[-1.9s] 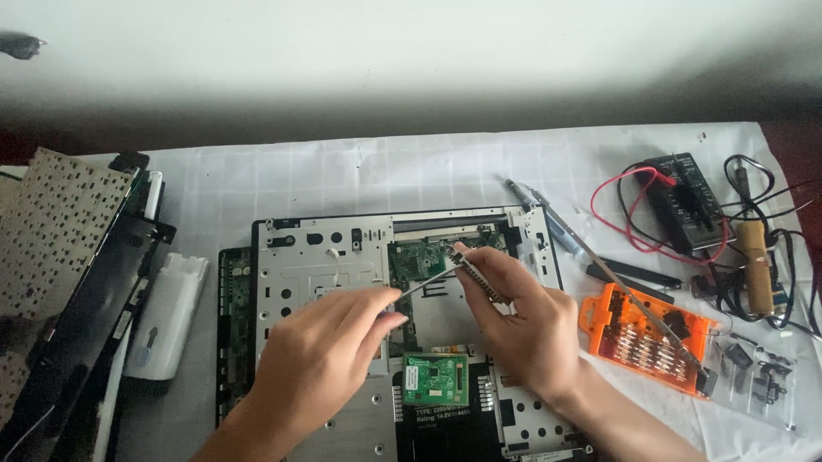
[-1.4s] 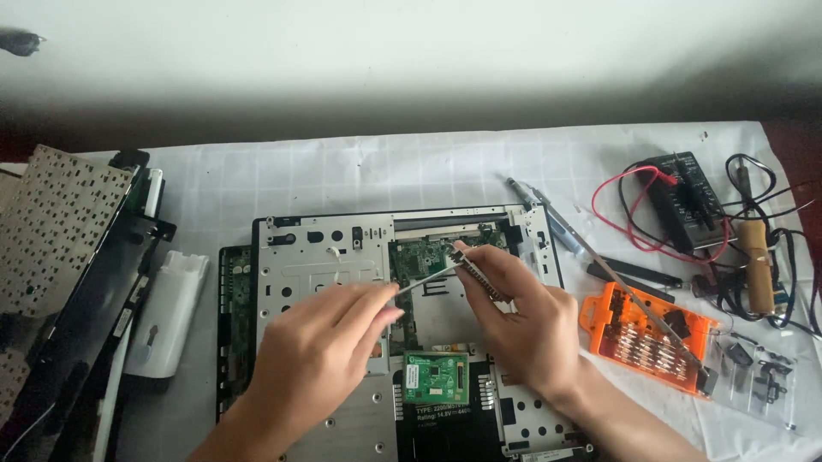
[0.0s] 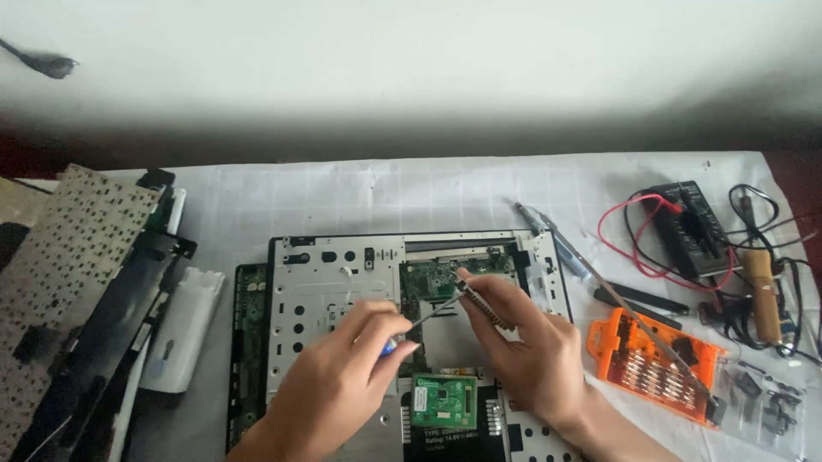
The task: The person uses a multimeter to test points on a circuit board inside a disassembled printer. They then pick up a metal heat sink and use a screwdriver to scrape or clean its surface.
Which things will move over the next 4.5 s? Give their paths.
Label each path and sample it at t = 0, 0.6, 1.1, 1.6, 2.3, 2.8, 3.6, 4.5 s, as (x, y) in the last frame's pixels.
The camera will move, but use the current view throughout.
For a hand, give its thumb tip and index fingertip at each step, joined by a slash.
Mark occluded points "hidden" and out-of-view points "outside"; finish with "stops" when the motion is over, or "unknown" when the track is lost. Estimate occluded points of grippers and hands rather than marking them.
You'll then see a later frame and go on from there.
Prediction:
finned metal heat sink: (480, 304) (480, 304) (479, 307) (478, 314) (479, 314) (483, 319) (442, 335) (436, 349)
blue-handled screwdriver: (402, 335) (416, 318) (419, 319) (418, 324) (416, 324) (385, 305) (346, 327) (344, 331)
left hand: (410, 353)/(402, 333) (410, 346)/(411, 317) (416, 354)/(415, 317) (412, 346)/(411, 328) (411, 345)/(409, 329) (380, 316)/(374, 315) (424, 352)/(417, 322) (413, 338)/(412, 325)
right hand: (463, 305)/(469, 286) (465, 306)/(468, 284) (462, 311)/(464, 285) (456, 318)/(460, 281) (455, 318)/(464, 285) (457, 316)/(467, 294) (449, 349)/(453, 306) (423, 385)/(419, 332)

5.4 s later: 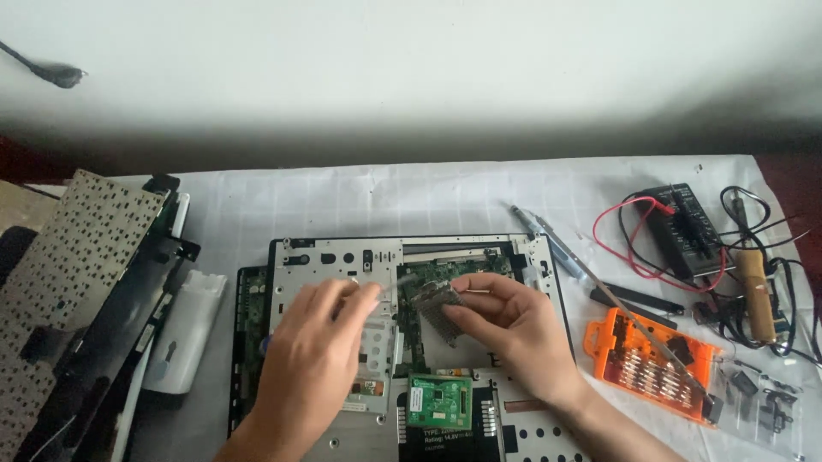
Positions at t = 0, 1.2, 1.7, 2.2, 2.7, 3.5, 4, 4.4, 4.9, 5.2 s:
blue-handled screwdriver: (337, 312) hidden hidden (413, 324) (416, 325) (413, 328) (399, 336) (413, 329) (415, 327) (405, 334)
left hand: (354, 315)/(372, 292) (392, 343)/(420, 296) (416, 346)/(423, 326) (408, 337)/(411, 326) (407, 339)/(411, 324) (406, 342)/(409, 335) (418, 351)/(409, 320) (413, 344)/(410, 337) stops
right hand: (453, 313)/(447, 287) (451, 319)/(454, 292) (452, 323)/(457, 301) (448, 323)/(455, 297) (447, 320)/(455, 299) (446, 325)/(455, 300) (444, 329)/(450, 303) stops

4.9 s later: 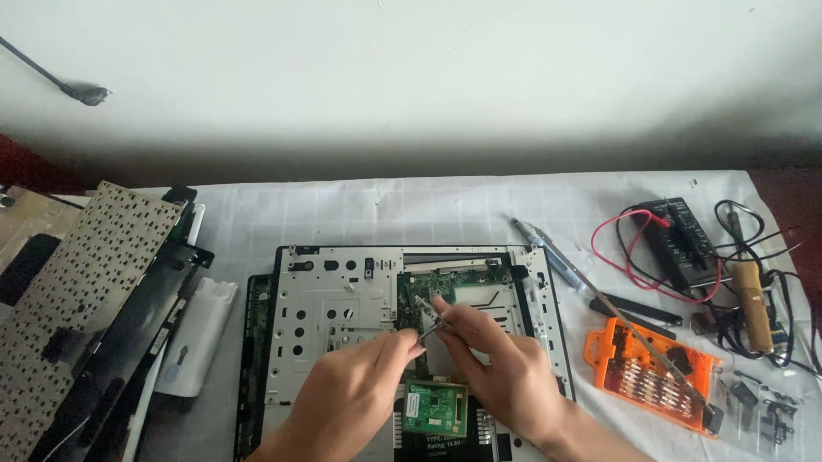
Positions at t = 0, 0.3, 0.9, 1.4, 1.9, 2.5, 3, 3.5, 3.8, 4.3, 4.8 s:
finned metal heat sink: (433, 316) (430, 318) (425, 320) (425, 321) (419, 325) (431, 336) (434, 334) (436, 317) (438, 312) (437, 309) (430, 316)
blue-handled screwdriver: (419, 338) (409, 344) (355, 364) (354, 369) (356, 372) (332, 362) (332, 356) (341, 358) (343, 366) (341, 365) (416, 331)
left hand: (418, 358)/(411, 346) (419, 357)/(410, 343) (417, 352)/(404, 358) (417, 354)/(409, 348) (422, 355)/(418, 350) (394, 345)/(407, 314) (394, 346)/(406, 304) (399, 348)/(410, 303) (409, 353)/(410, 328) (397, 344)/(415, 320) (414, 348)/(418, 327)
right hand: (445, 340)/(449, 312) (444, 343)/(448, 313) (442, 345)/(445, 318) (441, 347)/(439, 314) (437, 353)/(433, 324) (439, 338)/(439, 314) (444, 336)/(437, 305) (446, 330)/(440, 297) (451, 323)/(450, 292) (449, 322)/(456, 298) (439, 334)/(446, 316)

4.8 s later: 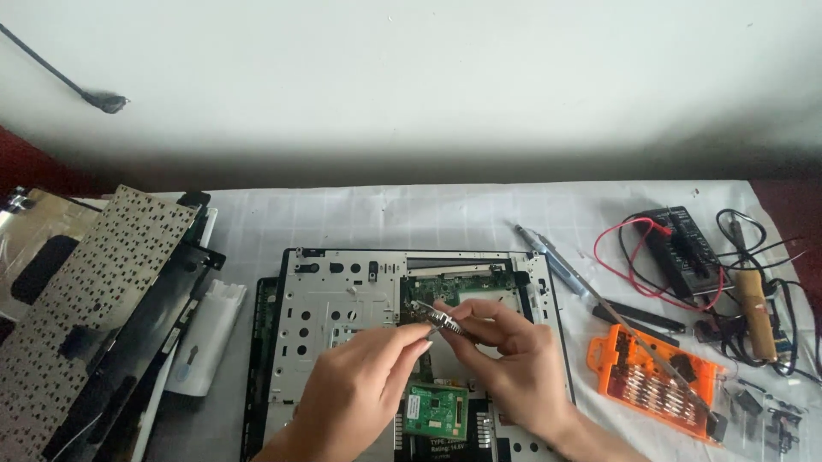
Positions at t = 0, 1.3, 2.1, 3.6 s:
finned metal heat sink: (438, 318) (426, 321) (437, 324) (432, 358)
blue-handled screwdriver: (424, 332) (359, 367) (352, 361) (348, 351)
right hand: (446, 336)/(453, 318) (442, 343)/(442, 312) (448, 335)/(455, 312) (451, 334)/(441, 335)

